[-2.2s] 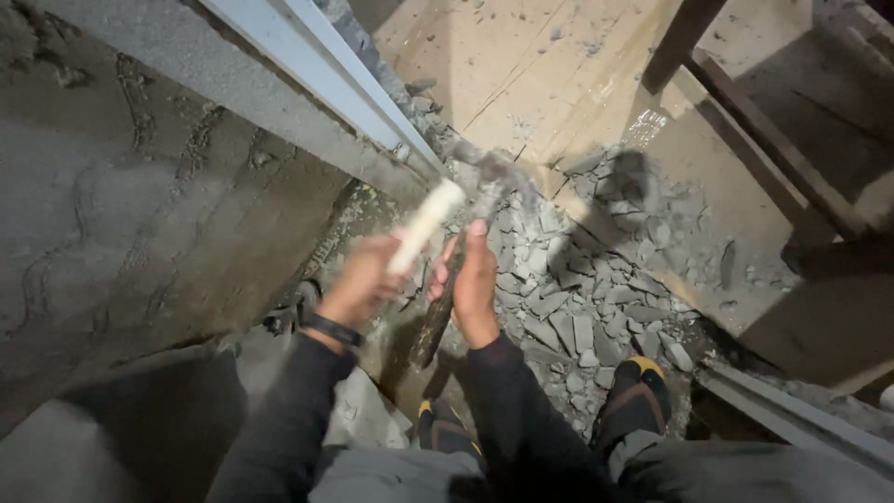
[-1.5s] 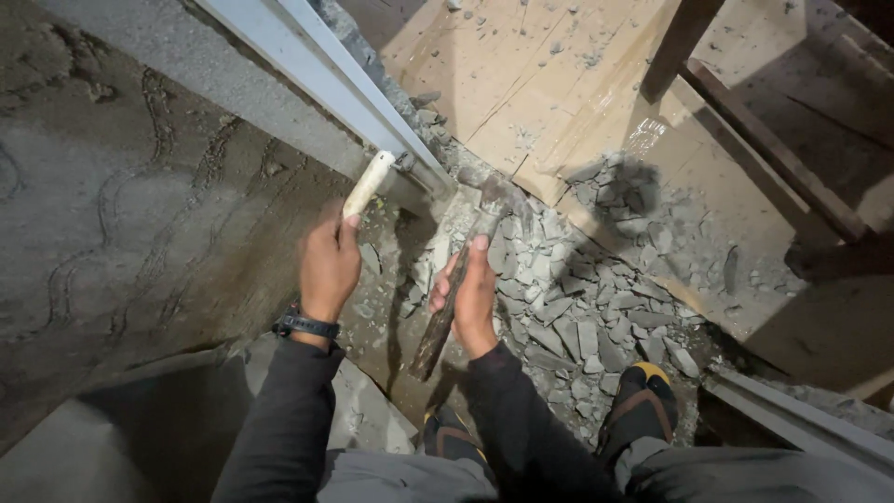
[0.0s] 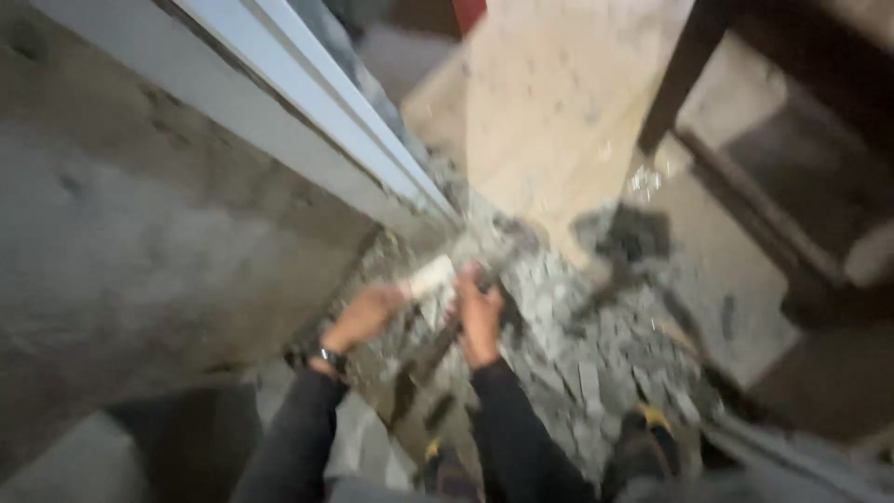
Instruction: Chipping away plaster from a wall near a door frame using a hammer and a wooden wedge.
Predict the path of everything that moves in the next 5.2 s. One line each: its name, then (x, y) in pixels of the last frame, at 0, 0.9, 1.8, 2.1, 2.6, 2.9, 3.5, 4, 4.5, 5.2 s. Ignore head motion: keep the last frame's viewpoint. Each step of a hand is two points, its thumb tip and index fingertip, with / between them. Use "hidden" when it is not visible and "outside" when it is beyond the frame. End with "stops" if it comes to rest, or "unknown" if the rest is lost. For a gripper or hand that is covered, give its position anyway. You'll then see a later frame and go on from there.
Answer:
claw hammer with dark wooden handle: (471, 298) (450, 278) (409, 225) (473, 262) (491, 267) (472, 268) (433, 277) (473, 272) (464, 261) (467, 284)
cream-colored wooden wedge stick: (425, 279) (396, 272) (366, 218) (411, 305) (377, 239) (377, 234) (377, 226) (376, 234) (367, 222) (394, 246)
left hand: (399, 296)/(394, 314) (374, 301)/(379, 301) (358, 239)/(369, 244) (390, 300)/(381, 322) (367, 269)/(365, 252) (365, 264)/(364, 250) (364, 261)/(367, 248) (358, 268)/(361, 248) (348, 248)/(351, 233) (379, 272)/(381, 259)
right hand: (468, 269)/(465, 287) (434, 261)/(431, 272) (402, 242)/(416, 282) (471, 242)/(461, 267) (477, 252)/(479, 244) (483, 264)/(457, 271) (454, 272)/(437, 290) (488, 250)/(465, 277) (475, 265)/(442, 288) (469, 255)/(458, 282)

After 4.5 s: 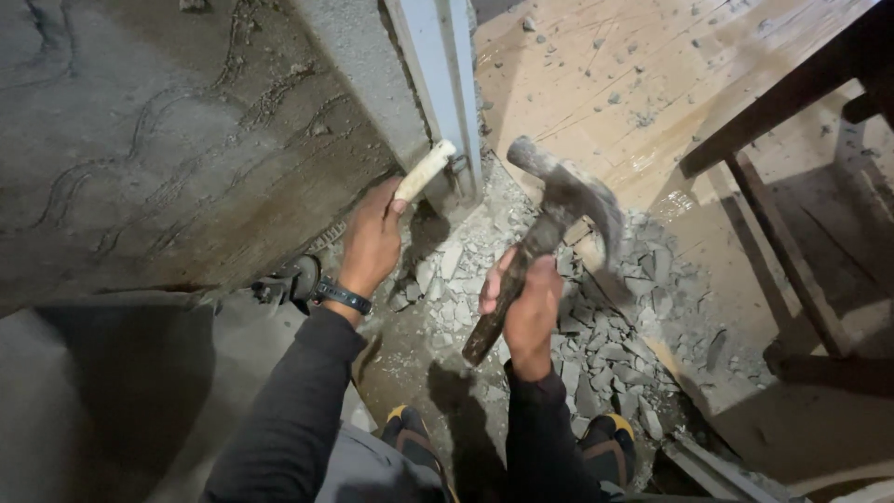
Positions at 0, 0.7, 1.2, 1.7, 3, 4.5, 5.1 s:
claw hammer with dark wooden handle: (538, 246) (514, 265) (518, 262) (485, 241) (498, 287) (494, 278) (506, 272)
cream-colored wooden wedge stick: (423, 173) (436, 205) (438, 196) (438, 190) (439, 188) (454, 261) (445, 222)
left hand: (397, 198)/(400, 180) (416, 231)/(416, 215) (415, 221)/(419, 204) (409, 216)/(414, 204) (415, 213)/(409, 193) (428, 270)/(434, 275) (415, 240)/(419, 222)
right hand: (552, 255)/(502, 269) (524, 235)/(503, 261) (525, 244)/(502, 265) (461, 246)/(455, 270) (530, 297)/(492, 284) (502, 251)/(491, 240) (496, 242)/(500, 245)

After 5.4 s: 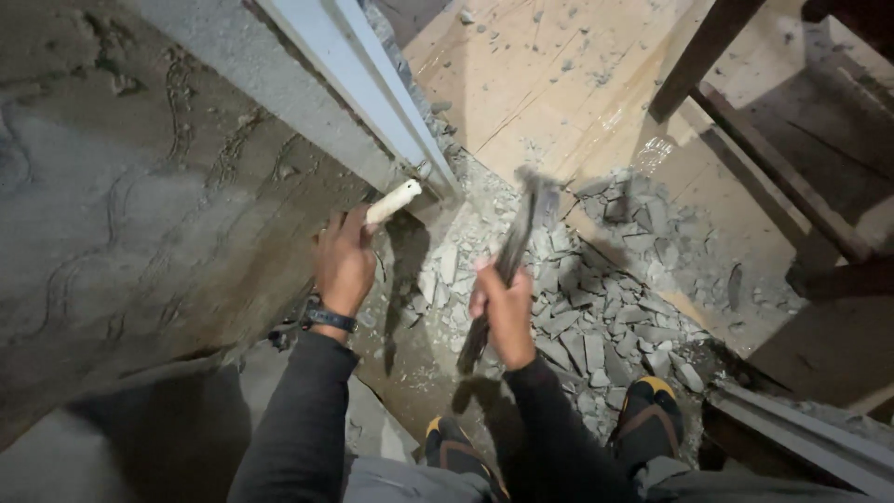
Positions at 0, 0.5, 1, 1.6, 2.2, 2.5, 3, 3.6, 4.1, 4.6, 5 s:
claw hammer with dark wooden handle: (506, 265) (450, 253) (484, 309) (499, 268) (468, 268) (464, 280) (490, 292) (479, 256) (491, 250) (458, 252) (494, 268)
cream-colored wooden wedge stick: (391, 204) (399, 199) (395, 200) (428, 224) (401, 195) (399, 195) (402, 201) (430, 226) (398, 191) (379, 162) (402, 193)
left hand: (368, 225)/(364, 212) (378, 224)/(373, 211) (373, 217)/(372, 209) (393, 249)/(395, 219) (387, 226)/(381, 210) (383, 224)/(376, 212) (382, 221)/(377, 212) (403, 240)/(409, 231) (385, 223)/(377, 208) (385, 222)/(387, 214) (393, 224)/(383, 208)
right hand: (480, 262)/(487, 263) (423, 273)/(429, 292) (439, 284)/(441, 298) (476, 257)/(476, 285) (485, 263)/(447, 292) (489, 287)/(439, 303) (489, 283)/(440, 296) (492, 232)/(463, 270) (496, 241)/(474, 268) (480, 230)/(447, 279) (519, 241)/(481, 280)

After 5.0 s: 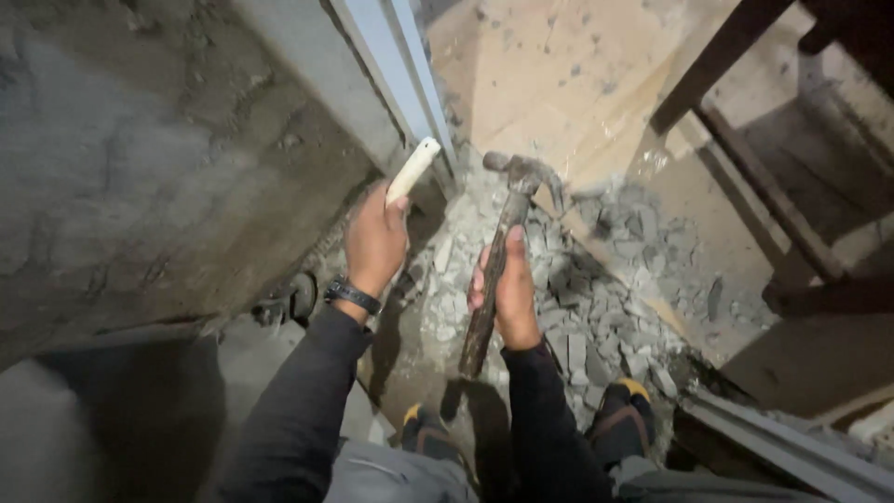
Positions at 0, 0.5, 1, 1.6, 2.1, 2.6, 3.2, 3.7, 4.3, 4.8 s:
claw hammer with dark wooden handle: (500, 251) (467, 252) (496, 269) (475, 282) (463, 262) (441, 258) (489, 274) (466, 243) (456, 287) (437, 299)
cream-colored wooden wedge stick: (411, 172) (411, 207) (418, 186) (434, 187) (431, 185) (430, 179) (426, 182) (411, 169) (355, 286) (409, 264)
left hand: (400, 202)/(390, 186) (397, 232)/(398, 229) (403, 221)/(404, 209) (414, 212)/(411, 201) (409, 211)/(407, 199) (404, 212)/(403, 200) (399, 208)/(396, 202) (405, 220)/(400, 218) (339, 300)/(324, 295) (388, 274)/(382, 279)
right hand: (527, 226)/(486, 263) (467, 222)/(452, 271) (475, 257)/(483, 261) (458, 265)/(461, 282) (441, 256)/(435, 271) (429, 257)/(427, 269) (463, 255)/(467, 271) (448, 255)/(446, 272) (434, 270)/(432, 276) (406, 300)/(413, 311)

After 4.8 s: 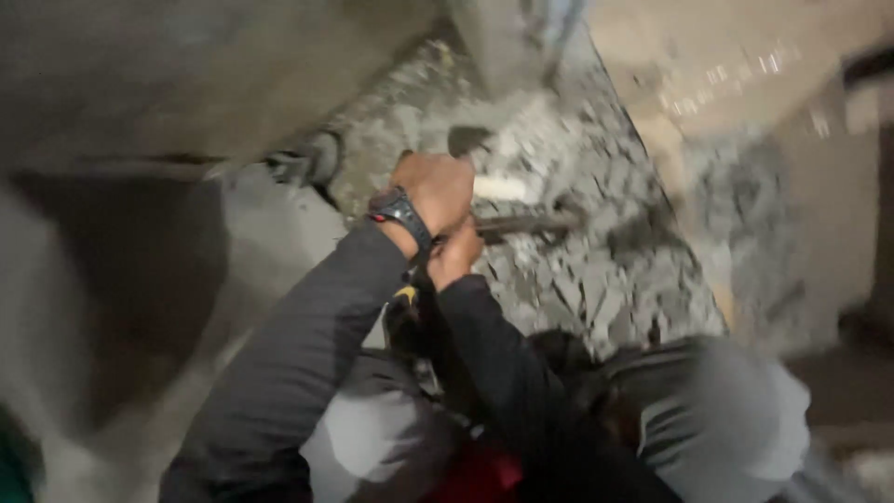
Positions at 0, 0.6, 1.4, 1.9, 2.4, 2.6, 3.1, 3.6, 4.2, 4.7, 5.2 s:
claw hammer with dark wooden handle: (503, 228) (536, 331) (566, 276) (528, 297) (529, 292) (542, 288) (545, 335) (531, 277) (554, 306) (567, 313) (584, 307)
cream-colored wooden wedge stick: (494, 187) (661, 297) (583, 200) (525, 173) (543, 181) (543, 175) (534, 170) (548, 164) (519, 260) (542, 299) (544, 187)
left hand: (468, 194)/(456, 196) (621, 296)/(630, 276) (542, 224)/(551, 195) (479, 207)/(462, 188) (499, 208)/(496, 188) (498, 203)/(493, 186) (489, 198)/(493, 174) (492, 203)/(488, 187) (484, 258)/(481, 253) (509, 302)/(498, 304) (517, 227)/(512, 204)
right hand: (470, 220)/(471, 232) (557, 284)/(550, 292) (553, 262)/(550, 268) (518, 277)/(499, 297) (498, 280)/(483, 300) (510, 281)/(496, 299) (535, 302)/(520, 316) (501, 287)/(492, 289) (567, 298)/(545, 281) (579, 304)/(566, 274) (567, 292)/(555, 293)

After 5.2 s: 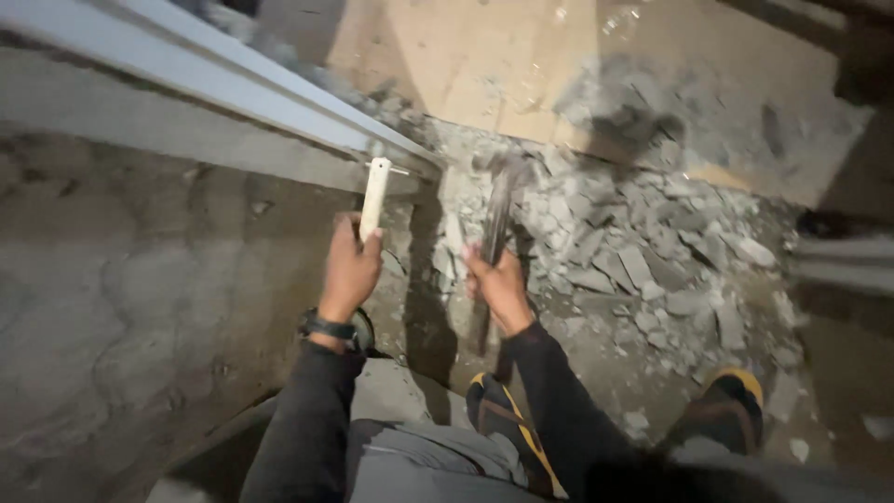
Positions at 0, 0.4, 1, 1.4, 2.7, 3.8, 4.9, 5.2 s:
claw hammer with dark wooden handle: (493, 245) (441, 264) (410, 245) (411, 244) (454, 242) (448, 238) (464, 226) (426, 215)
cream-colored wooden wedge stick: (373, 198) (350, 206) (348, 197) (353, 194) (376, 181) (370, 175) (354, 176) (359, 171)
left hand: (378, 234)/(372, 225) (367, 228)/(372, 236) (356, 222)/(356, 224) (357, 223)/(359, 222) (375, 210)/(373, 219) (372, 216)/(373, 223) (354, 209)/(353, 212) (354, 209)/(357, 217)
right hand: (466, 245)/(467, 254) (431, 259)/(435, 278) (428, 229)/(400, 262) (422, 224)/(405, 260) (457, 230)/(440, 263) (436, 223)/(440, 272) (468, 222)/(458, 256) (412, 222)/(431, 244)

